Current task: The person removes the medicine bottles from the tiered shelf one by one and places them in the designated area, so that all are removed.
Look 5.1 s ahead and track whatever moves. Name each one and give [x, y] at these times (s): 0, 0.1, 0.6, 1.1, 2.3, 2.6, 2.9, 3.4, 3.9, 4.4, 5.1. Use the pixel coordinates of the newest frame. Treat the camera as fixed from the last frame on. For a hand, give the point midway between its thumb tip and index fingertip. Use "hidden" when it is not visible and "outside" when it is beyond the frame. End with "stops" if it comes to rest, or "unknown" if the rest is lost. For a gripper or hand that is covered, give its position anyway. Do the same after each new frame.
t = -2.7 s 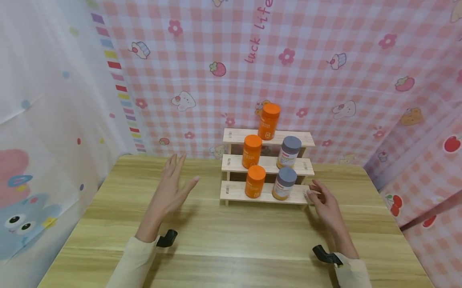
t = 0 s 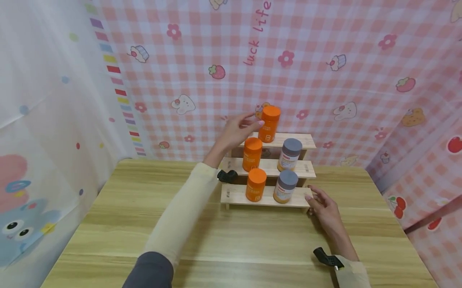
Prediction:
orange medicine bottle: [269, 124] [269, 124] [269, 124] [269, 124] [241, 121] [235, 122] [228, 127] [212, 134] [202, 147] [200, 159] [200, 168]
left hand: [256, 119] [260, 118] [268, 115] [269, 116] [239, 112] [234, 114] [227, 118] [211, 127] [202, 140] [200, 152] [201, 162]

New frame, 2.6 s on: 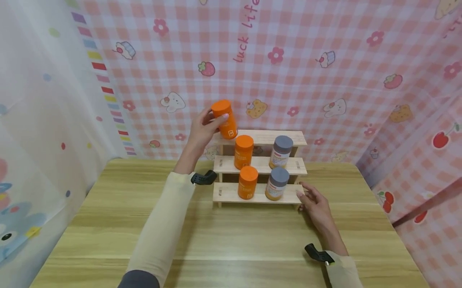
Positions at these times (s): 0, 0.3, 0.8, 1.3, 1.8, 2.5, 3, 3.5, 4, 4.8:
orange medicine bottle: [225, 120] [218, 125] [202, 132] [192, 145] [191, 158] [192, 167] stops
left hand: [225, 112] [217, 116] [202, 125] [192, 138] [191, 150] [192, 160] [190, 158] [193, 151] [204, 148] [231, 148]

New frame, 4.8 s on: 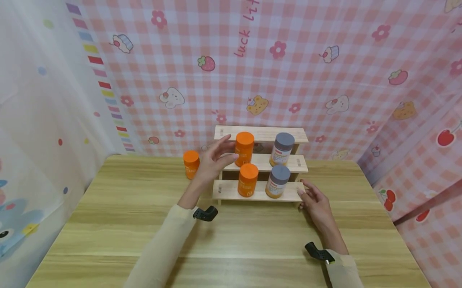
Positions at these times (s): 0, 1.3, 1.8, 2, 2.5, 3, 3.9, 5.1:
orange medicine bottle: [244, 149] [242, 149] [233, 150] [227, 149] [208, 147] [187, 143] [167, 151] [169, 167]
left hand: [232, 145] [244, 143] [235, 144] [230, 144] [211, 140] [190, 137] [171, 145] [172, 162]

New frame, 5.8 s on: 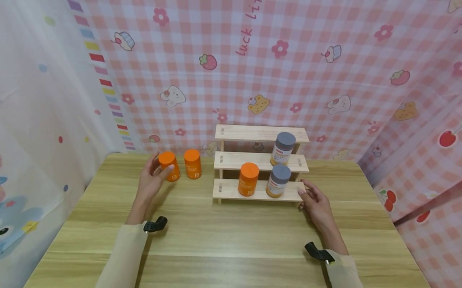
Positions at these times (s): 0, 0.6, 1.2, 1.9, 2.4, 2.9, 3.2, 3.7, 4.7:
left hand: [167, 157] [167, 149] [184, 149] [206, 151] [224, 148] [242, 144] [253, 140] [267, 137] [284, 142]

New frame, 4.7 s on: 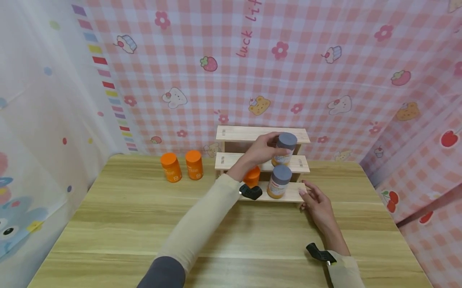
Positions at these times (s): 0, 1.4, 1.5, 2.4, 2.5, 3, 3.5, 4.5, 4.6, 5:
gray-capped medicine bottle with white label: [284, 150] [261, 142] [257, 142] [226, 148] [222, 149] [204, 153] [194, 162] [190, 182] stops
left hand: [285, 143] [259, 132] [256, 132] [224, 140] [220, 141] [204, 145] [194, 154] [191, 175] stops

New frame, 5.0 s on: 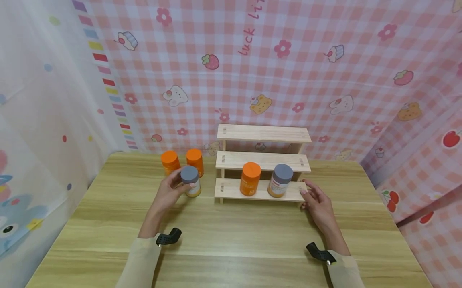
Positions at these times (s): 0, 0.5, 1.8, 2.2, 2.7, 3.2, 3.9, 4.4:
left hand: [193, 174] [191, 167] [218, 169] [221, 171] [237, 176] [247, 176] [252, 176] [247, 177]

